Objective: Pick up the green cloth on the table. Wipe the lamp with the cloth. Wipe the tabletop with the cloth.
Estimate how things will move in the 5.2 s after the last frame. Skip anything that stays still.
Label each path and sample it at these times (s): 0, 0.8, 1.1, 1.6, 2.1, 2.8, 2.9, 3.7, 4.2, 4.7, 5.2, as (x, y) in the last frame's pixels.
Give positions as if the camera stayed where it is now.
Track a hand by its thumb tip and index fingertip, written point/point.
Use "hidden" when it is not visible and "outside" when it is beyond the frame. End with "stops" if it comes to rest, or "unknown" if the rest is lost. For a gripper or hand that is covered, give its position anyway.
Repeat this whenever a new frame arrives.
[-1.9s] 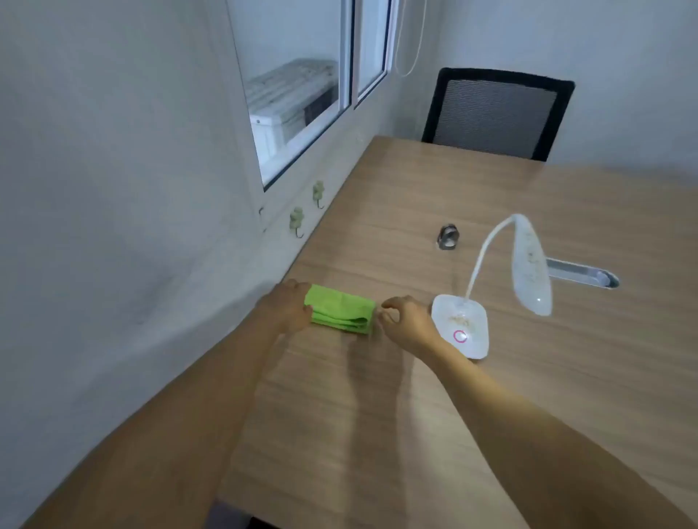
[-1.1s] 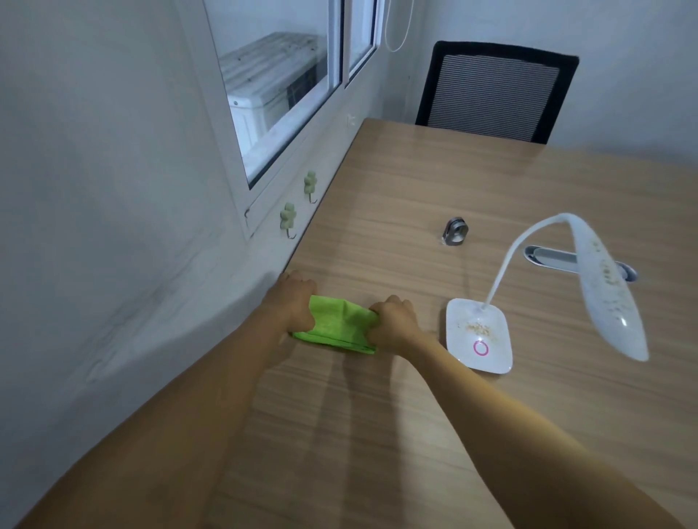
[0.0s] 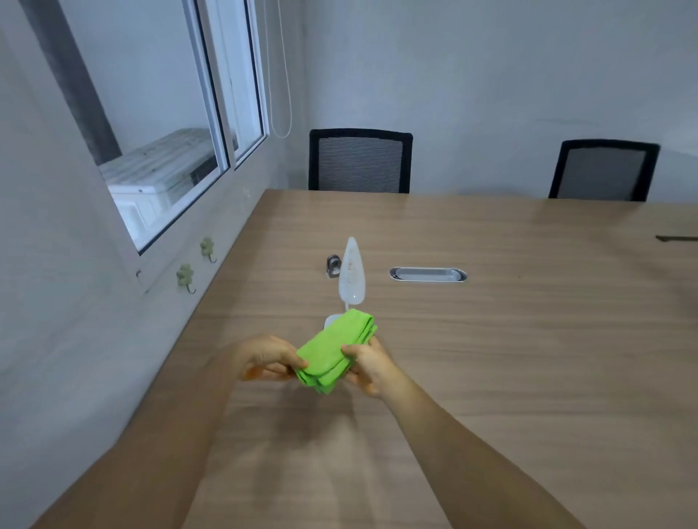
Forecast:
green folded cloth: (334, 349) (374, 247) (362, 267) (370, 250) (352, 314) (358, 322) (369, 294) (393, 332) (345, 333) (337, 333) (325, 332)
left hand: (307, 367)/(305, 363) (359, 238)/(365, 239) (356, 240)/(366, 237) (352, 246)/(363, 242) (354, 243)/(360, 238) (355, 241)/(358, 237) (354, 241)/(358, 236) (336, 237)/(337, 231) (245, 400)/(239, 376) stops
right hand: (340, 352)/(340, 329) (406, 255)/(372, 232) (399, 273)/(361, 258) (413, 256)/(379, 242) (395, 308)/(359, 306) (404, 316)/(368, 312) (415, 293)/(379, 282) (424, 349)/(408, 326) (363, 345)/(349, 327) (353, 344)/(344, 329) (339, 340)/(330, 325)

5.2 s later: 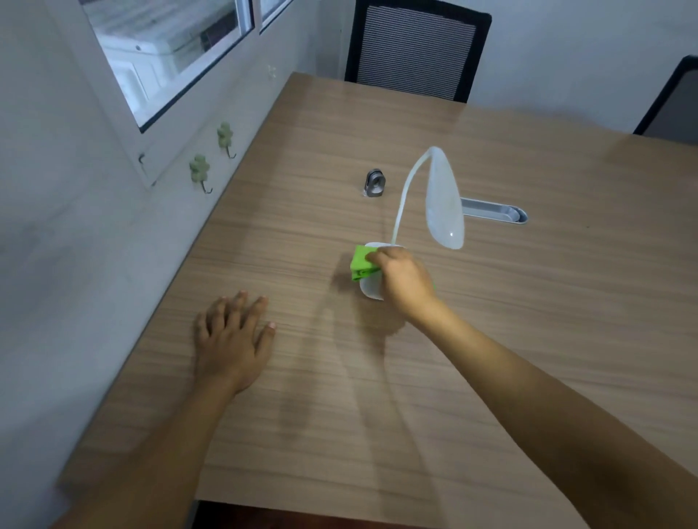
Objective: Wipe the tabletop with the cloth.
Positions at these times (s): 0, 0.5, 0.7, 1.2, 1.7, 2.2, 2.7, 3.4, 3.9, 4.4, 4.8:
green folded cloth: (365, 263) (354, 288) (383, 269) (397, 268) (402, 268) (427, 284) (407, 271) (364, 255) (382, 254) (355, 256) (375, 272)
right hand: (382, 275)/(371, 255) (377, 314)/(362, 292) (401, 287)/(387, 265) (420, 282)/(401, 257) (425, 280)/(405, 257) (446, 296)/(438, 276) (425, 290)/(421, 270) (383, 264)/(377, 259) (356, 248)/(357, 247) (373, 267)/(363, 257) (405, 285)/(383, 267)

